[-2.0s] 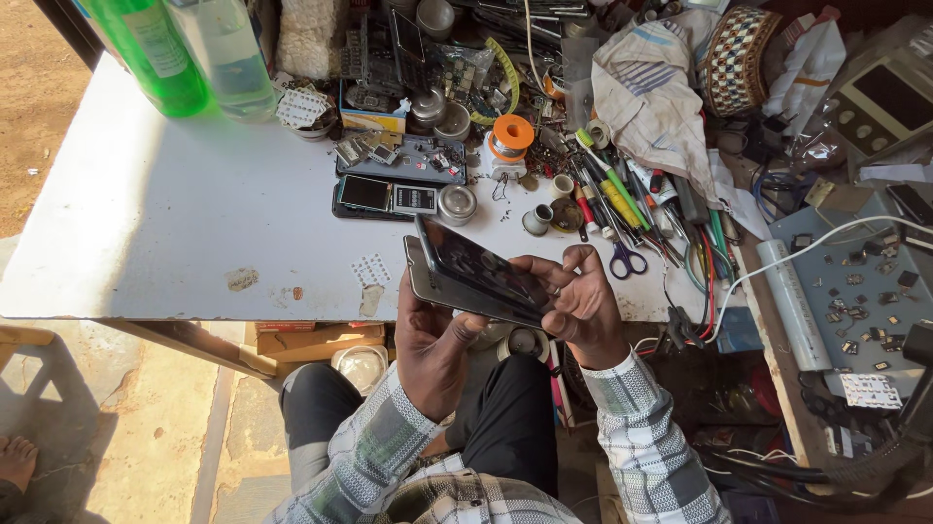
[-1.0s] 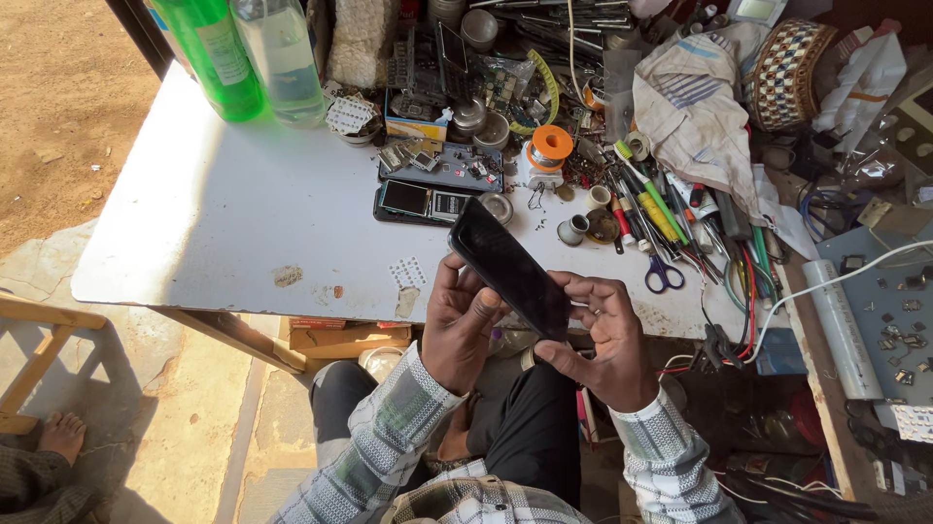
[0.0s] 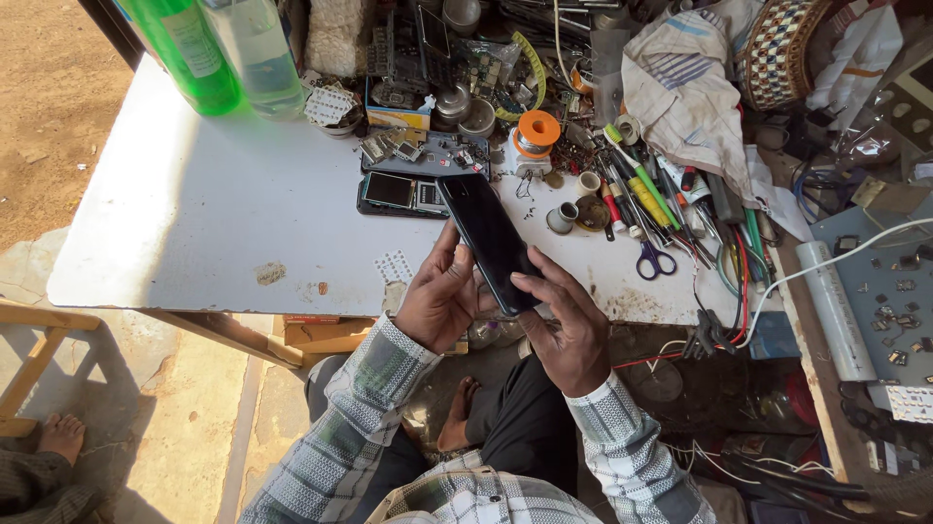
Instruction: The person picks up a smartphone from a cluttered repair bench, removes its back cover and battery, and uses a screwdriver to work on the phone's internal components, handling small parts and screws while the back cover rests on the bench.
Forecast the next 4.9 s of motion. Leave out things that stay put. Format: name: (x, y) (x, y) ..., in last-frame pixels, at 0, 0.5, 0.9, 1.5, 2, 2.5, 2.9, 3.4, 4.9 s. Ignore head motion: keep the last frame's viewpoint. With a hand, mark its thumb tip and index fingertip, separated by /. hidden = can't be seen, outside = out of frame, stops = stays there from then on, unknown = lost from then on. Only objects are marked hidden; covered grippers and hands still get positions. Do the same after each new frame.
smartphone: (490, 243) (491, 248) (500, 254) (511, 252) (509, 256) (513, 254) (503, 250) (504, 247) (490, 246)
blue-grey phone back cover: hidden hidden hidden hidden hidden (513, 254) (502, 250) (499, 247) (490, 246)
left hand: (466, 251)/(474, 205) (493, 261)/(457, 198) (500, 271)/(478, 203) (502, 274)/(500, 205) (481, 269)/(508, 226) (471, 255)/(498, 224) (485, 251)/(507, 225) (487, 250)/(512, 233) (487, 259)/(456, 195)
right hand: (513, 310)/(519, 273) (526, 305)/(533, 276) (530, 320)/(540, 284) (523, 331)/(532, 289) (514, 330)/(514, 294) (529, 317)/(561, 263) (509, 332)/(548, 267) (499, 330)/(539, 267) (526, 309)/(522, 271)

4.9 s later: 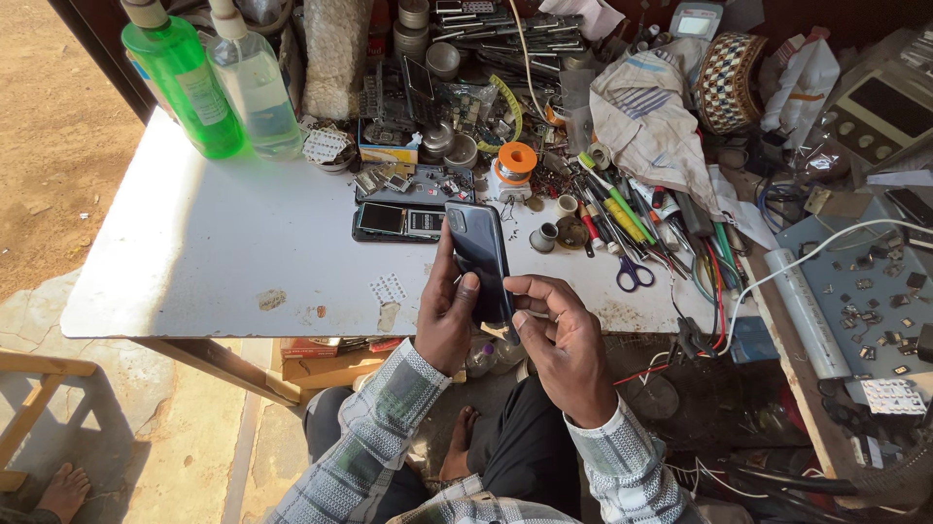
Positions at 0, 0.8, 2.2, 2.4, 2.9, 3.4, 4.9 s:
smartphone: (480, 263) (474, 262) (473, 262) (469, 269) (459, 269) (443, 261) (453, 256)
left hand: (478, 275)/(447, 220) (468, 275)/(436, 224) (488, 291)/(440, 230) (485, 290)/(442, 227) (476, 288)/(461, 237) (464, 281)/(414, 221) (470, 278)/(411, 221)
right hand: (515, 318)/(510, 284) (517, 348)/(502, 309) (528, 339)/(516, 316) (530, 342)/(538, 313) (543, 357)/(551, 331) (614, 320)/(629, 290) (632, 346)/(637, 330)

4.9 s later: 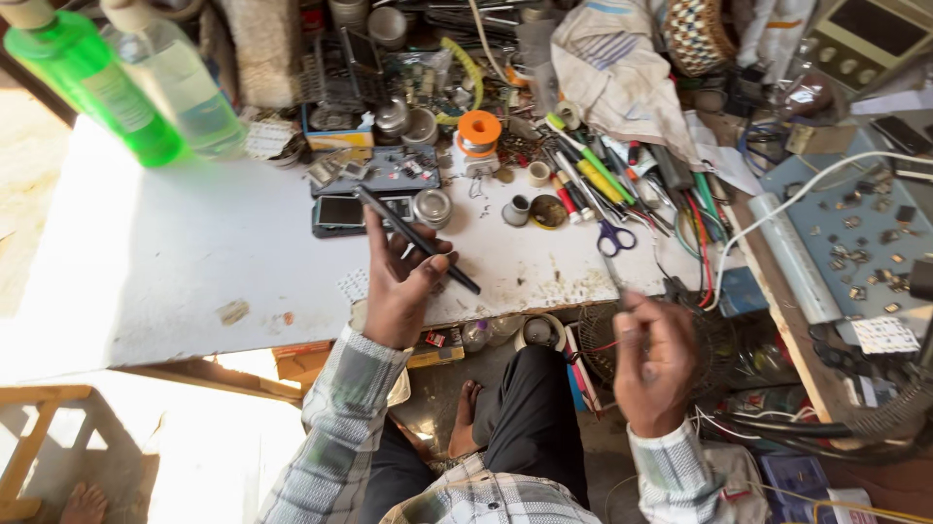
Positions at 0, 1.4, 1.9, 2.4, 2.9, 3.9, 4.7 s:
smartphone: (417, 240) (418, 244) (418, 248) (407, 245) (400, 242) (402, 241) (436, 244)
blue-grey phone back cover: hidden hidden hidden hidden (397, 248) (398, 247) (427, 245)
thin flat metal pry tool: (618, 285) (501, 317) (497, 317) (488, 318) (487, 315) (485, 308) (495, 264)
left hand: (437, 262)/(368, 207) (447, 272)/(370, 196) (443, 271)/(370, 196) (425, 265)/(392, 204) (413, 262)/(399, 211) (417, 262)/(388, 203) (456, 277)/(378, 203)
right hand: (616, 315)/(620, 298) (523, 340)/(515, 311) (521, 340)/(513, 310) (503, 342)/(499, 314) (510, 343)/(507, 320) (500, 332)/(498, 308) (503, 274)/(502, 245)

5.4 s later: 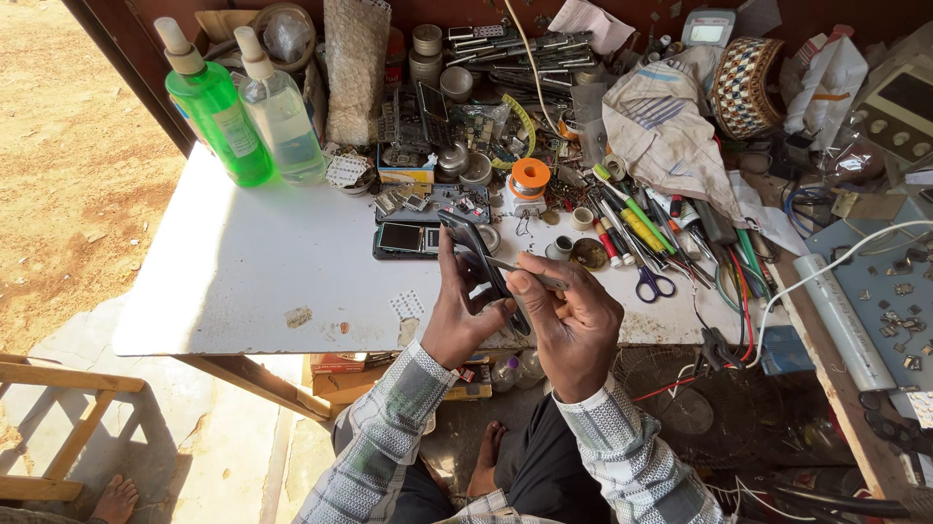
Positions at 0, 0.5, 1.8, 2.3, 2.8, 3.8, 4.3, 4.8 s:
smartphone: (485, 269) (485, 269) (494, 249) (518, 263) (526, 264) (537, 285) (539, 272) (450, 250)
blue-grey phone back cover: (475, 268) (475, 268) (488, 253) (513, 265) (517, 266) (533, 285) (533, 273) (432, 265)
thin flat metal pry tool: (528, 274) (520, 279) hidden (593, 261) (601, 261) (616, 259) (640, 251) (568, 339)
left hand: (507, 306)/(439, 226) (500, 307)/(442, 222) (522, 303)/(462, 206) (514, 307)/(492, 209) (508, 312)/(508, 208) (503, 333)/(532, 231) (509, 324)/(525, 216) (442, 248)/(442, 240)
right hand: (520, 282)/(526, 259) (515, 282)/(520, 267) (554, 284)/(565, 269) (584, 265)/(598, 251) (591, 270)/(599, 257) (618, 261)/(626, 251) (652, 256)/(662, 248) (592, 366)/(590, 354)

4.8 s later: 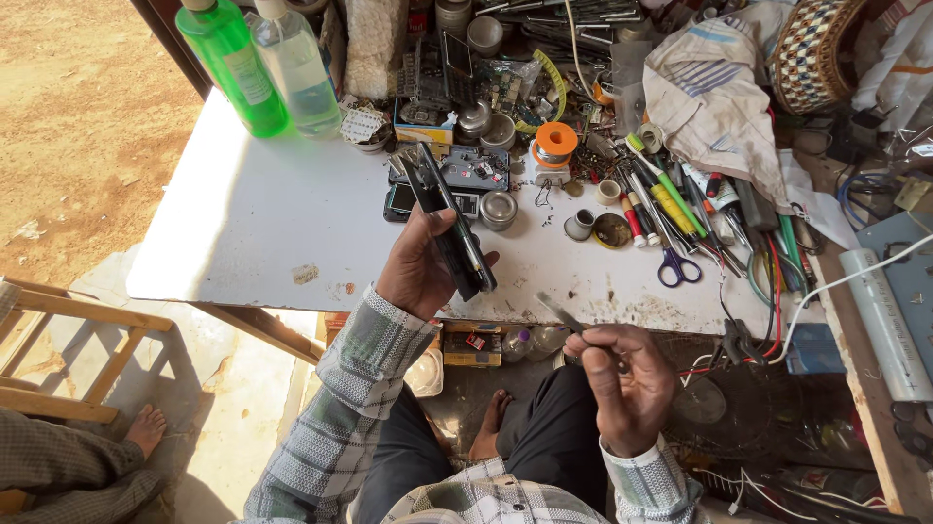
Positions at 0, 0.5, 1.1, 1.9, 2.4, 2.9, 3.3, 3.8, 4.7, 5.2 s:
smartphone: (455, 218) (445, 228) (448, 236) (464, 234) (455, 234) (459, 234) (461, 235) (481, 234) (522, 233) (549, 229)
blue-grey phone back cover: (436, 233) (431, 242) (435, 244) (434, 260) (424, 266) (426, 267) (430, 261) (434, 265) (456, 280) (419, 278)
thin flat metal pry tool: (569, 320) (566, 300) (563, 278) (592, 292) (580, 289) (578, 290) (576, 290) hidden hidden hidden
left hand: (446, 216)/(448, 207) (432, 218)/(431, 217) (444, 234)/(427, 206) (436, 251)/(447, 217) (413, 251)/(450, 241) (414, 255)/(443, 259) (458, 292)/(446, 245) (459, 301)/(455, 256) (435, 265)/(435, 250) (403, 271)/(391, 229)
right hand: (590, 350)/(590, 338) (520, 336)/(522, 323) (566, 274)/(576, 251) (491, 273)/(498, 240) (471, 269)/(487, 243) (467, 272)/(484, 247) (468, 270)/(483, 244) (488, 261)/(500, 241) (535, 265)/(540, 244) (558, 260)/(562, 243)

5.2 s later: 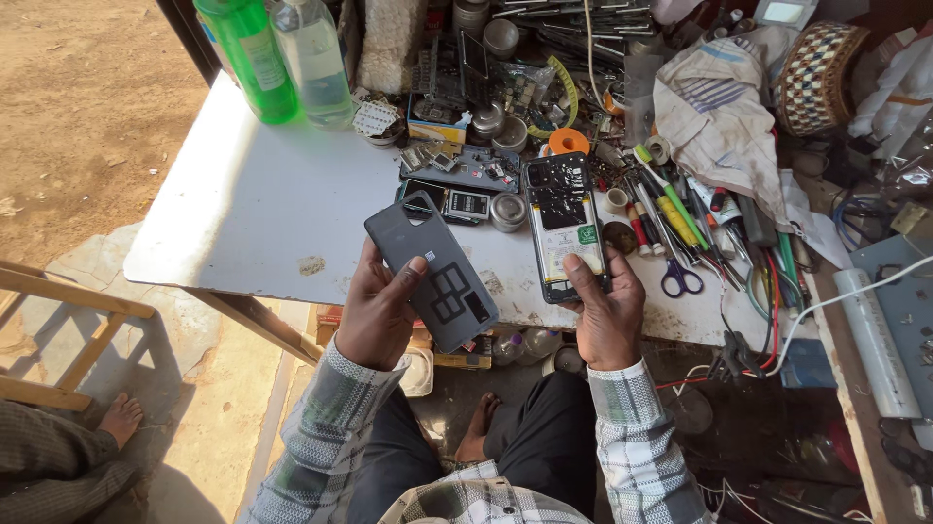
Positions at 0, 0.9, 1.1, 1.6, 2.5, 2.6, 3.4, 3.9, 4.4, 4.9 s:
smartphone: (566, 229) (547, 229) (545, 228) (530, 235) (517, 231) (515, 231) (487, 275) (483, 284) (474, 280) (466, 279)
blue-grey phone back cover: (432, 271) (323, 210) stops
left hand: (421, 261)/(408, 220) (356, 206)/(323, 157) (487, 260)/(472, 212) (512, 241)/(521, 220) (504, 242)/(503, 209) (504, 243)/(503, 209) (475, 295)/(473, 271) (477, 302)/(472, 295) (459, 298)/(452, 274) (460, 293)/(455, 269)
right hand: (573, 260)/(577, 243) (557, 265)/(560, 240) (557, 267)/(559, 243) (620, 271)/(562, 245) (513, 303)/(580, 248) (513, 304)/(582, 252) (519, 338)/(577, 244) (520, 340)/(568, 237) (501, 345)/(557, 248) (654, 263)/(679, 236)

